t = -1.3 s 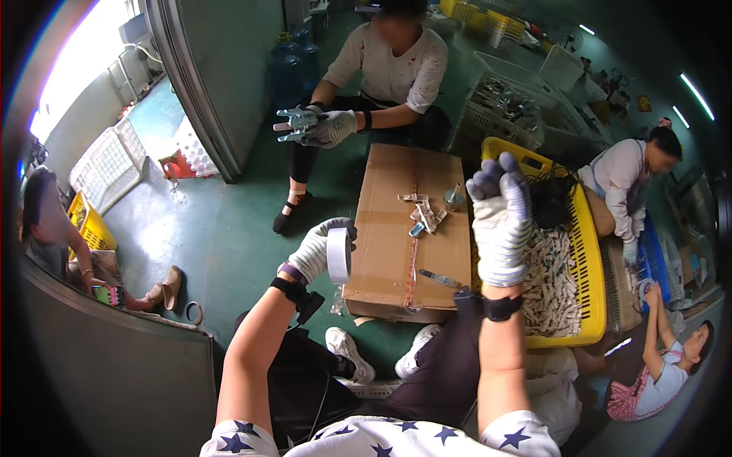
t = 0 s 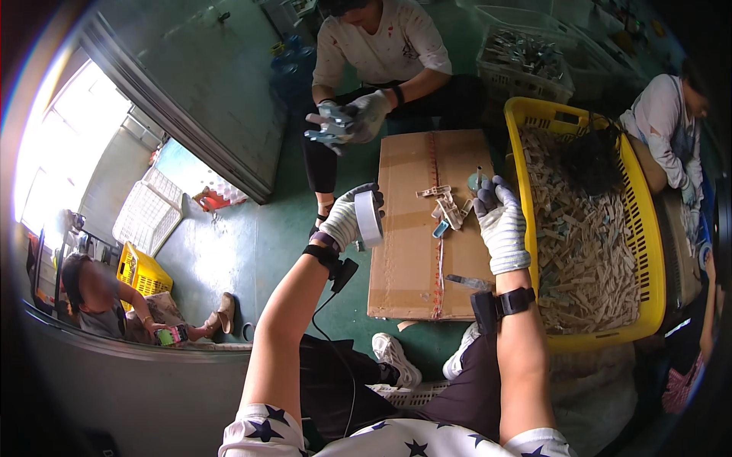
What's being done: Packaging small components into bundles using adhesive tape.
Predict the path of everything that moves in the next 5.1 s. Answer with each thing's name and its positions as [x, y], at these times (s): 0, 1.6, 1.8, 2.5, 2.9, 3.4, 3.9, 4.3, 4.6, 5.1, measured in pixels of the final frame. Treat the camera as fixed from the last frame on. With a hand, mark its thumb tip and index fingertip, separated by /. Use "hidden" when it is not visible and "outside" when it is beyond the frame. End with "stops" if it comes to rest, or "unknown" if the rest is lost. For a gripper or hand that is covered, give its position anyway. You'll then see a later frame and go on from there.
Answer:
roll of white tape: [368, 219] [379, 195] [375, 196] [376, 195] [386, 191] [372, 225] [383, 330] [376, 339] stops
left hand: [370, 194]/[376, 187] [380, 175]/[382, 164] [376, 176]/[377, 167] [375, 171]/[377, 169] [380, 165]/[384, 166] [374, 204]/[382, 209] [387, 317]/[389, 305] [386, 324]/[388, 315] stops
right hand: [502, 188]/[498, 179] [473, 198]/[465, 188] [476, 197]/[467, 190] [476, 200]/[468, 193] [477, 203]/[470, 197] [464, 214]/[458, 208] [437, 238]/[429, 232] [440, 242]/[433, 235] [437, 243]/[430, 237] [447, 241]/[439, 234]

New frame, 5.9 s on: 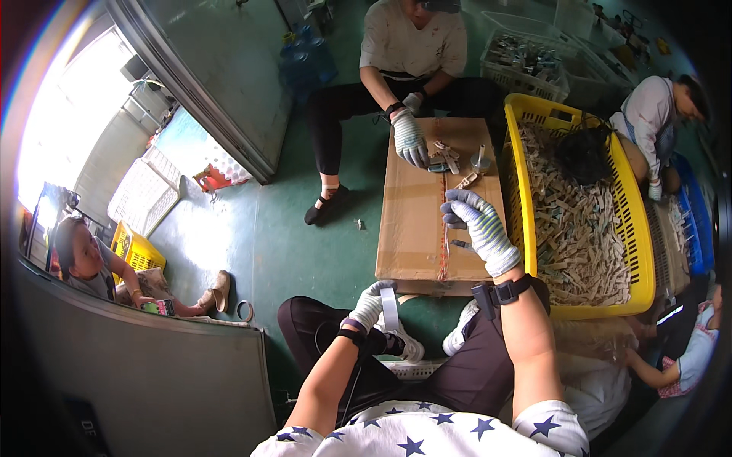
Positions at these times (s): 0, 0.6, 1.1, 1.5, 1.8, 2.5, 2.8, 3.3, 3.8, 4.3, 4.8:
right hand: [458, 201]/[449, 196] [525, 193]/[530, 171] [525, 188]/[529, 172] [524, 188]/[528, 171] stops

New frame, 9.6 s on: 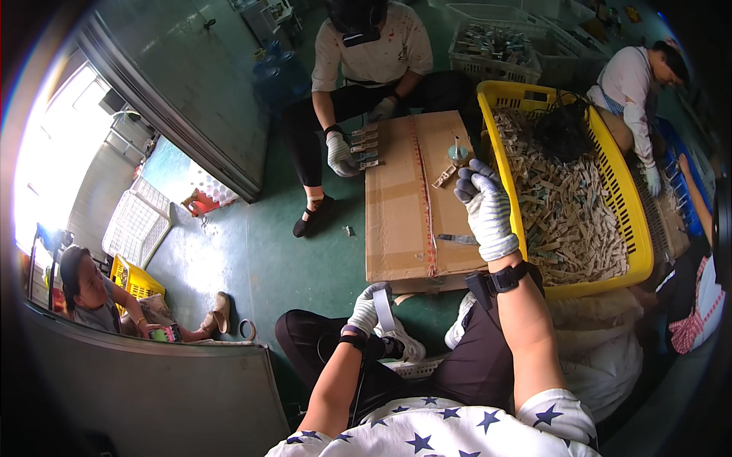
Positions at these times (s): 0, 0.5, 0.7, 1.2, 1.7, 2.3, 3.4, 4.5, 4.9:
roll of white tape: [383, 310] [384, 310] [383, 310] [386, 310] [398, 306] [394, 307] [396, 305] [396, 306] [388, 308]
left hand: [384, 290]/[384, 285] [385, 290]/[385, 284] [384, 289]/[385, 284] [387, 290]/[387, 285] [400, 294]/[397, 282] [397, 294]/[395, 281] [398, 293]/[396, 280] [399, 294]/[396, 281] [390, 293]/[388, 284]
right hand: [477, 177]/[473, 163] [478, 178]/[475, 165] [478, 178]/[476, 164] [485, 177]/[485, 165] [492, 174]/[488, 161] [486, 174]/[479, 162] [473, 177]/[466, 166] stops

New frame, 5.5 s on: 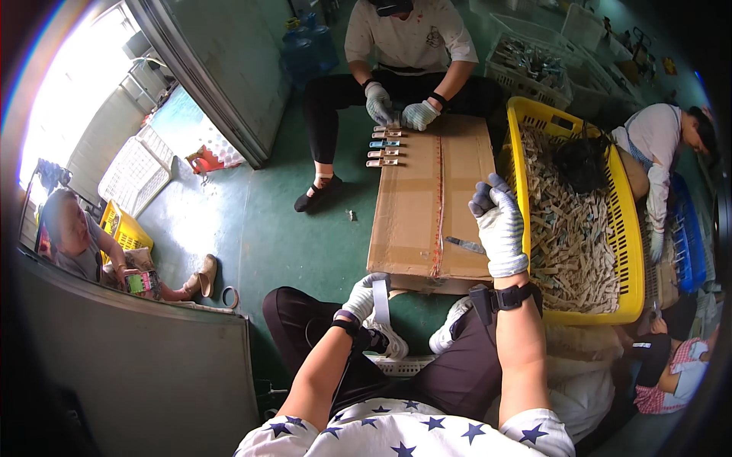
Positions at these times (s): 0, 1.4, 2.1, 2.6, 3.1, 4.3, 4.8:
right hand: [497, 191]/[493, 177] [491, 193]/[487, 179] [489, 192]/[486, 178] [489, 192]/[485, 178] [465, 229]/[467, 226] [401, 271]/[406, 266] [394, 268]/[385, 254]

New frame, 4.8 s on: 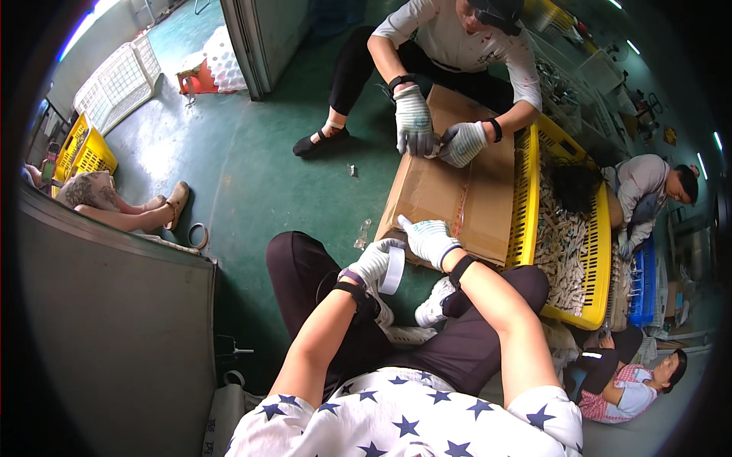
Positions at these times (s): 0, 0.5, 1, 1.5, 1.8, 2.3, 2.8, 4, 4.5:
roll of white tape: [392, 270] [385, 276] [377, 275] [389, 267] [403, 252] [413, 202] [449, 185] [459, 153] [448, 139]
left hand: [403, 257]/[405, 247] [399, 262]/[401, 256] [391, 262]/[393, 254] [405, 254]/[408, 241] [415, 228]/[421, 228] [430, 173]/[434, 178] [460, 157]/[465, 158] [469, 135]/[472, 136] [457, 120]/[462, 121]
right hand: [413, 232]/[404, 216] [412, 240]/[406, 219] [413, 240]/[405, 209] [449, 219]/[452, 208] [488, 234]/[494, 209] [558, 341]/[553, 339] [505, 340]/[505, 341] [493, 346]/[493, 344] [562, 339]/[564, 335]

